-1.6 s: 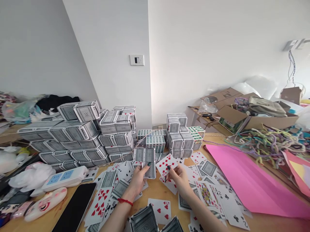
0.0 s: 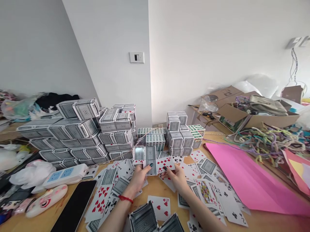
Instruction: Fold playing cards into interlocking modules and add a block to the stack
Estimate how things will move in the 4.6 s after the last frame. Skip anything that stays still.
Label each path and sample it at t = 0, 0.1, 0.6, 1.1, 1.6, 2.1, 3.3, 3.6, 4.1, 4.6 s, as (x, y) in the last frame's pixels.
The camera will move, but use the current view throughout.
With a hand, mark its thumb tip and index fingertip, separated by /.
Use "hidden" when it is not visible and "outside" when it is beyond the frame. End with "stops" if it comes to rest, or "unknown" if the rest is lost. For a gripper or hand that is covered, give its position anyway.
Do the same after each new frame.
interlocked grey-backed card panel: (147, 158) (147, 158) (149, 159) (150, 159) stops
red diamonds playing card: (165, 165) (165, 165) (164, 169) (162, 169) (163, 173) (163, 176) (162, 169) (162, 169) (163, 169) (162, 166)
right hand: (167, 167)/(166, 169) (167, 168)/(166, 169) (162, 175)/(162, 177) (162, 169)/(163, 184) (157, 178)/(159, 185) (154, 185)/(159, 190) (158, 172)/(162, 182) (163, 170)/(165, 177) (165, 174)/(163, 178) (159, 176)/(160, 179)

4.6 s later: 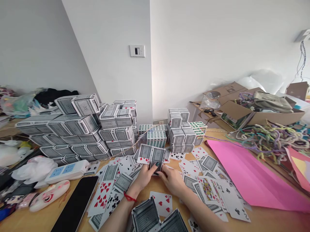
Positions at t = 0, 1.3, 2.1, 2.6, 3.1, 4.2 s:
interlocked grey-backed card panel: (154, 157) (152, 156) (152, 156) (153, 156) (148, 160) (142, 159)
red diamonds playing card: (163, 163) hidden hidden (163, 165) (160, 169) hidden
partly built playing-card block: (157, 219) (157, 219) (157, 219) (157, 219) (157, 219) (173, 203)
left hand: (159, 166)/(160, 164) (162, 168)/(159, 169) (160, 164)/(159, 164) (157, 164)/(159, 163) (151, 162)/(156, 164) (140, 155)/(148, 150)
right hand: (160, 173)/(162, 175) (160, 172)/(161, 181) (157, 172)/(161, 182) (164, 169)/(163, 179) (161, 169)/(162, 183) (179, 186)/(176, 190)

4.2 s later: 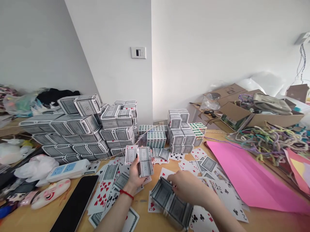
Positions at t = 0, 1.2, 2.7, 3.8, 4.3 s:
interlocked grey-backed card panel: (141, 159) (155, 165) (171, 170) (176, 171) (176, 172)
partly built playing-card block: (171, 202) (173, 174) (173, 174) (178, 171) (179, 171)
left hand: (140, 155)/(147, 151) (142, 165)/(155, 168) (156, 168)/(159, 159) (165, 180)/(164, 162) (165, 183)/(167, 169)
right hand: (178, 186)/(174, 190) (169, 163)/(168, 161) (180, 185)/(181, 154) (193, 178)/(184, 148) (195, 178)/(181, 154)

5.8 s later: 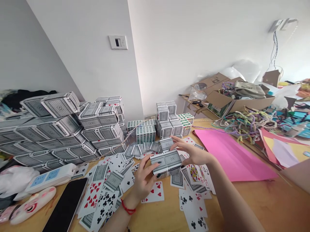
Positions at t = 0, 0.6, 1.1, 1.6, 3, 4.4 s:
interlocked grey-backed card panel: (166, 162) (166, 163) (166, 164) (164, 164) (164, 163) (150, 164)
partly built playing-card block: (168, 160) (168, 161) (168, 162) (166, 161) (166, 161) (152, 165)
left hand: (155, 174)/(159, 165) (157, 176)/(161, 167) (157, 175)/(161, 168) (158, 174)/(160, 168) (159, 177)/(164, 167) (155, 178)/(150, 157)
right hand: (184, 165)/(172, 153) (185, 167)/(171, 154) (185, 167)/(170, 154) (182, 167)/(168, 152) (172, 169)/(166, 143) (158, 175)/(152, 154)

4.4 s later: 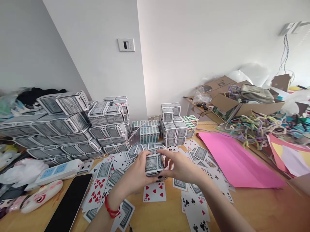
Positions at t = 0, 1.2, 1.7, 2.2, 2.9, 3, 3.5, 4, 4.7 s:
right hand: (162, 175)/(156, 154) (162, 175)/(158, 156) (161, 177)/(157, 161) (162, 176)/(158, 163) (165, 174)/(158, 158) (165, 174)/(158, 158) (167, 173)/(159, 158) (166, 171)/(158, 156) (163, 177)/(156, 156)

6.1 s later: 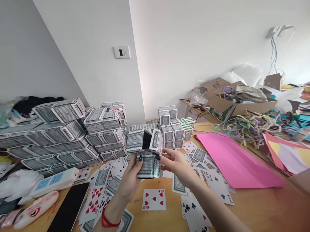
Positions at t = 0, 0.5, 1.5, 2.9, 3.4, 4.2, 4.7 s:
interlocked grey-backed card panel: (148, 166) (148, 170) (151, 177) (147, 180) (147, 181) (147, 181) (152, 182)
partly built playing-card block: (146, 152) (146, 155) (151, 161) (147, 165) (147, 166) (147, 170) (151, 167)
left hand: (140, 157)/(141, 148) (139, 160)/(141, 148) (149, 164)/(145, 151) (141, 159)/(147, 155) unknown
right hand: (158, 157)/(152, 150) (159, 161)/(153, 150) (159, 163)/(161, 142) (158, 163)/(158, 143) (157, 166)/(155, 144) (159, 186)/(153, 153) (157, 163)/(154, 168)

